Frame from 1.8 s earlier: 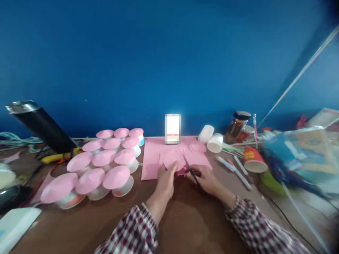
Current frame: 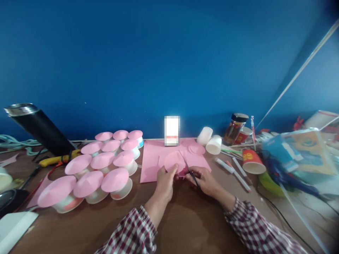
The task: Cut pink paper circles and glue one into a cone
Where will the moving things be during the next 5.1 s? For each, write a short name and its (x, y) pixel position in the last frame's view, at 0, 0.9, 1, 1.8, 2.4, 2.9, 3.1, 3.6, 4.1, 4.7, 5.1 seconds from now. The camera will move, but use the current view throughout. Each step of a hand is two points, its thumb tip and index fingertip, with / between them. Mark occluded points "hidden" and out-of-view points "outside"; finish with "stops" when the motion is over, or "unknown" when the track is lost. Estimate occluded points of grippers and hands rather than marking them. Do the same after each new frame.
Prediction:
black-handled scissors: (190, 171) (189, 171) (189, 171) (189, 171) (189, 171) (190, 171) (190, 171) (190, 170) (191, 171) (192, 167) (198, 164)
left hand: (179, 164)/(176, 168) (179, 162)/(176, 166) (179, 162)/(175, 165) (179, 163)/(176, 165) (177, 161)/(174, 166) (179, 163)/(177, 167) (180, 163)/(177, 167) (178, 163)/(174, 167) (177, 162)/(174, 167) (175, 161)/(171, 165) (175, 162)/(172, 162)
right hand: (185, 175)/(184, 177) (184, 178)/(184, 179) (184, 178)/(185, 179) (184, 177)/(186, 180) (185, 178)/(185, 180) (185, 176)/(186, 178) (185, 176)/(186, 179) (186, 177)/(188, 180) (186, 177)/(187, 179) (187, 171)/(187, 172) (193, 166)/(193, 158)

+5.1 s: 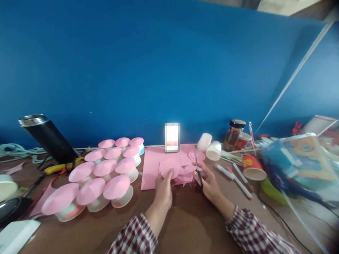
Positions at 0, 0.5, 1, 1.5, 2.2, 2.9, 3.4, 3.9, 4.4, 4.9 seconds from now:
black-handled scissors: (198, 171) (191, 175) (190, 176) stops
left hand: (175, 168)/(172, 168) (177, 169)/(172, 173) (178, 170)/(175, 170) (180, 171)/(175, 174) stops
right hand: (193, 173)/(193, 164) (185, 181)/(185, 176) (184, 182)/(184, 176) (184, 182)/(184, 176) (184, 182)/(184, 178) (185, 180)/(183, 176) (186, 181)/(183, 178) stops

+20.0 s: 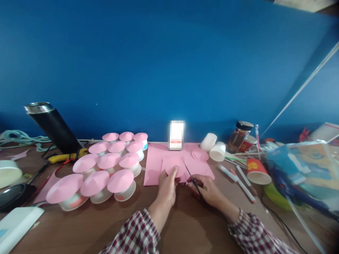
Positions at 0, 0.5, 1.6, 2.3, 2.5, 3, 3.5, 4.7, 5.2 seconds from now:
black-handled scissors: (192, 177) (192, 177) (190, 178) (200, 172) (193, 178) (193, 176) stops
left hand: (179, 165)/(173, 171) (178, 165)/(173, 171) (178, 164)/(177, 168) (182, 163)/(178, 165) (182, 165)/(178, 167) stops
right hand: (187, 183)/(188, 186) (188, 183)/(187, 185) (191, 185)/(191, 174) (195, 172)/(192, 170) (188, 185)/(186, 176) stops

